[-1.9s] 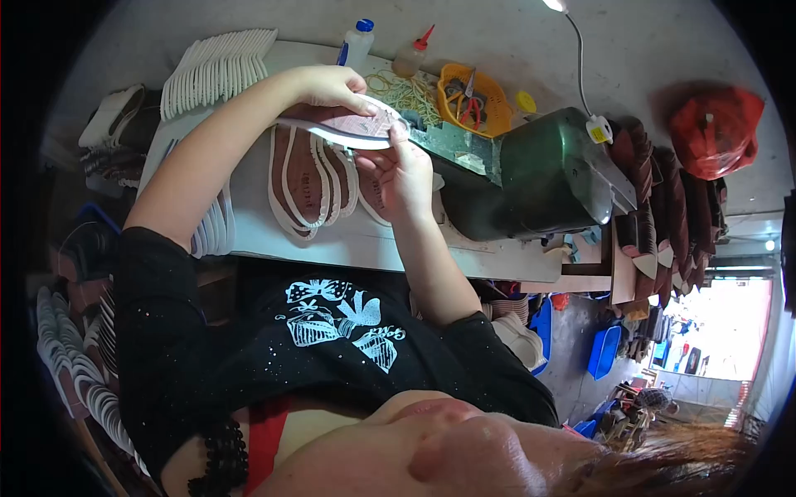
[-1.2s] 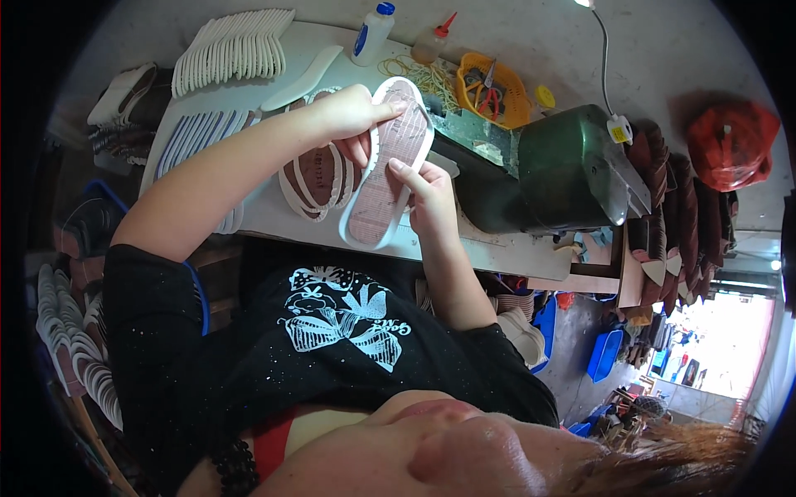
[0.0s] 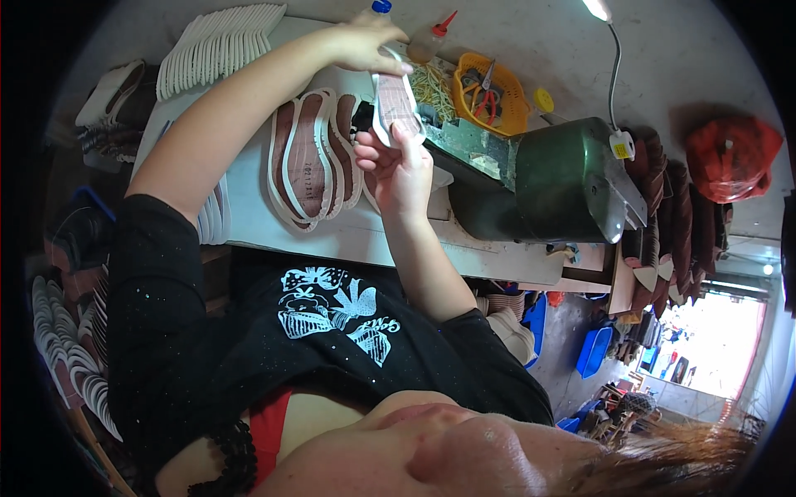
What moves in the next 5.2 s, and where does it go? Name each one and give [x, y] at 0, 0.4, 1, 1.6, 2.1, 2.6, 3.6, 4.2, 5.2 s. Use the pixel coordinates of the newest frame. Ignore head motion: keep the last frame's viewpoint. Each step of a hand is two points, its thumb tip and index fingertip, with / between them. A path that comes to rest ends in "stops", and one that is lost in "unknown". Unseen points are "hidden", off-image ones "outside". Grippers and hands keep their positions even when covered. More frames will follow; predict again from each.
pink insole with white edging: [396, 102] [372, 107] [367, 186] [410, 149] [347, 148] [325, 158] [320, 177] stops
pink insole with white edging: hidden hidden hidden hidden hidden hidden [260, 143] [336, 114] [365, 57]
left hand: [399, 56]/[378, 27] [388, 105]/[364, 94] [391, 124]/[370, 142] [401, 98]/[367, 107] [286, 121]/[280, 145] [217, 180]/[216, 179] [237, 119]/[235, 99] [344, 94]/[350, 78] [333, 88]/[337, 64]
right hand: [403, 126]/[379, 126] [411, 121]/[389, 120] [421, 130]/[395, 134] [431, 173]/[412, 174] [360, 183]/[353, 180] [314, 237]/[304, 204] [367, 276]/[358, 252] [363, 184]/[346, 165] [372, 167]/[346, 164]

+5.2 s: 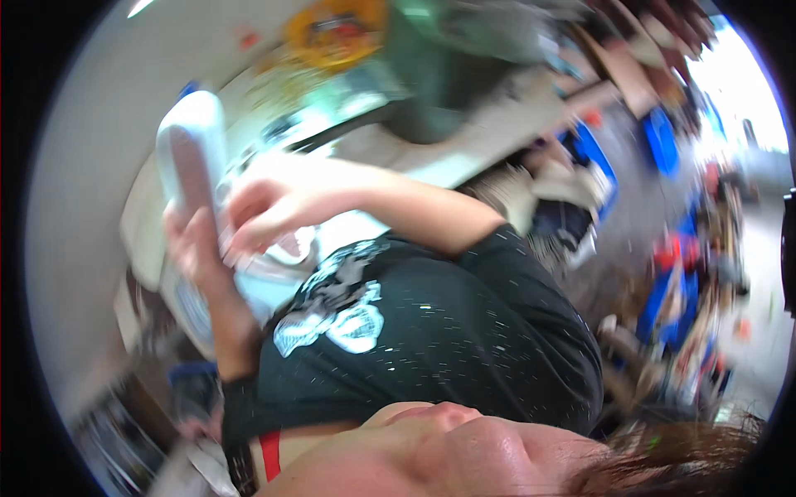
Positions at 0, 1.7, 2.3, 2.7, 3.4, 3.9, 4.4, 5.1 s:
pink insole with white edging: [193, 168] [244, 195] [282, 163] [271, 158] [244, 169] [280, 208] [286, 182] [265, 154]
left hand: [199, 211]/[189, 189] [236, 173]/[229, 166] [258, 134]/[256, 136] [246, 127]/[247, 134] [257, 152]/[249, 151] [266, 156]/[265, 188] [271, 167]/[267, 186] [240, 129]/[214, 136]
right hand: [241, 255]/[241, 254] [283, 214]/[289, 212] [310, 179]/[305, 183] [303, 193]/[298, 210] [280, 145]/[270, 175] [283, 171]/[281, 177] [286, 169]/[283, 181] [288, 173]/[286, 191]

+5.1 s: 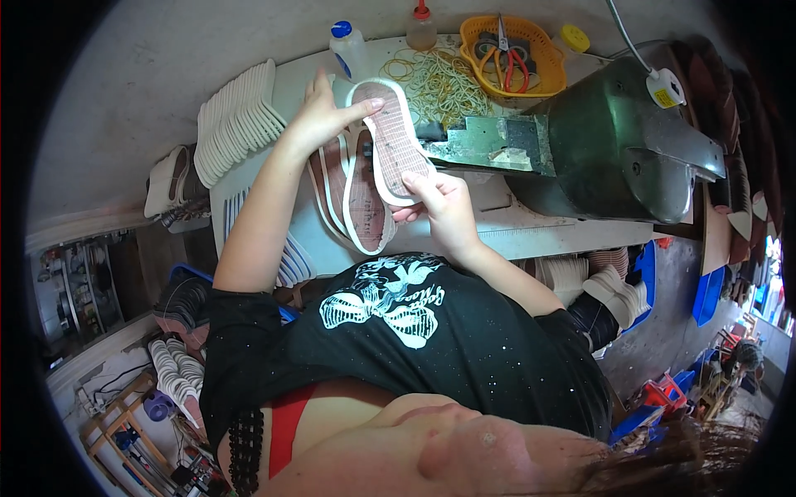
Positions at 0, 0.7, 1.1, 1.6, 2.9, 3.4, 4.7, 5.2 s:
pink insole with white edging: [392, 142] [380, 150] [365, 149] [338, 183] [410, 215] [415, 173] hidden hidden
pink insole with white edging: hidden hidden hidden hidden hidden hidden [293, 271] [318, 265]
left hand: [379, 101]/[345, 88] [390, 146]/[378, 140] [386, 136]/[378, 138] [385, 144]/[372, 152] [402, 148]/[386, 179] [401, 117]/[373, 142] [277, 250]/[257, 208] [304, 226]/[304, 196]
right hand: [410, 178]/[397, 191] [416, 150]/[393, 166] [411, 142]/[387, 156] [407, 146]/[391, 151] [411, 167]/[405, 180] [436, 180]/[425, 190] [280, 202]/[283, 185] [300, 203]/[307, 193]

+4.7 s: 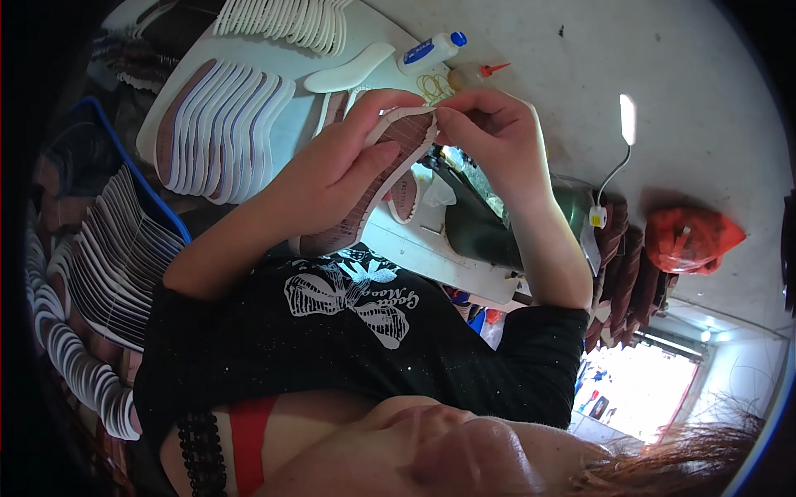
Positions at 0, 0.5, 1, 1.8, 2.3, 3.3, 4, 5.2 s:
pink insole with white edging: [371, 180] [364, 192] [287, 170] [323, 147] [349, 154] [348, 150] [349, 161] [358, 167]
white glue bottle with blue cap: [430, 52] [430, 52] [430, 52] [426, 46] [398, 85] [416, 72] [430, 59] [430, 59]
left hand: [391, 150]/[416, 104] [393, 150]/[402, 126] [284, 111]/[303, 98] [318, 113]/[318, 84] [349, 136]/[338, 90] [348, 128]/[338, 89] [349, 136]/[347, 99] [368, 150]/[361, 99]
right hand: [441, 122]/[440, 112] [422, 133]/[426, 130] [428, 79]/[439, 84] [422, 75]/[426, 26] [414, 116]/[400, 61] [420, 101]/[420, 47] [428, 74]/[431, 71] [389, 153]/[385, 96]

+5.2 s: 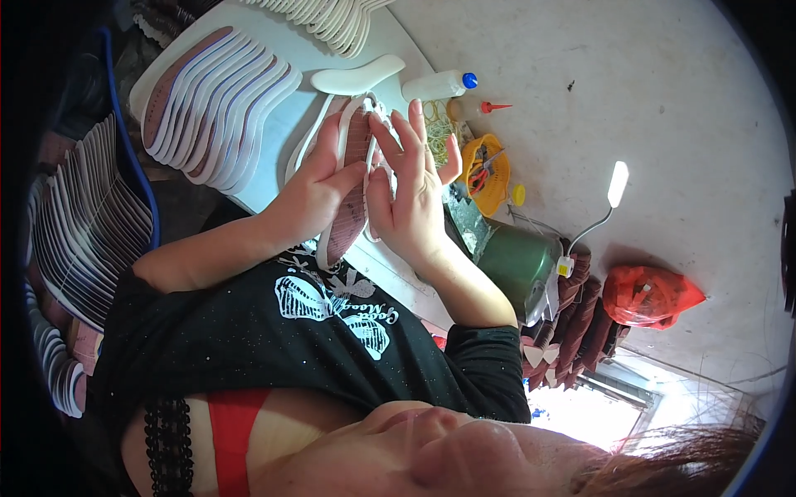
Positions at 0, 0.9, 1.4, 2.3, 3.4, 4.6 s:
pink insole with white edging: [350, 181] [349, 79] [365, 76] stops
pink insole with white edging: hidden hidden hidden [387, 114] [419, 176] [414, 176]
left hand: [365, 166]/[370, 113] [392, 49]/[387, 42] [303, 103]/[294, 87] [381, 136]/[369, 129] [418, 182]/[413, 168] [438, 156]/[422, 137]
right hand: [385, 174]/[397, 117] [405, 213]/[431, 191] [399, 238]/[396, 231] [335, 201]/[357, 157] [409, 203]/[396, 207] [426, 202]/[408, 203]

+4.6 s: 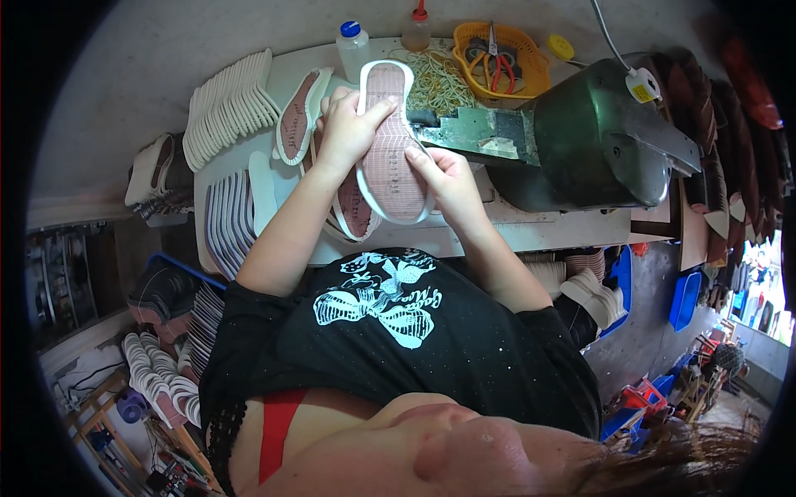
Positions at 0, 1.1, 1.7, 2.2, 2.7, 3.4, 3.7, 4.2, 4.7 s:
pink insole with white edging: [392, 142] [357, 134] [377, 190] [393, 171] [390, 145] [380, 133] [347, 148] [369, 200] [409, 170]
left hand: [395, 105]/[381, 102] [378, 126]/[363, 121] [394, 142]/[373, 170] [389, 143]/[366, 162] [383, 106]/[358, 133] [386, 129]/[365, 117] [384, 135]/[369, 136] [393, 143]/[378, 165] [401, 117]/[369, 152]
right hand: [411, 156]/[403, 170] [401, 139]/[382, 154] [416, 142]/[404, 151] [400, 168]/[391, 168] [395, 195]/[389, 202] [400, 142]/[384, 152] [404, 138]/[386, 150] [407, 139]/[393, 151] [422, 199]/[413, 204]

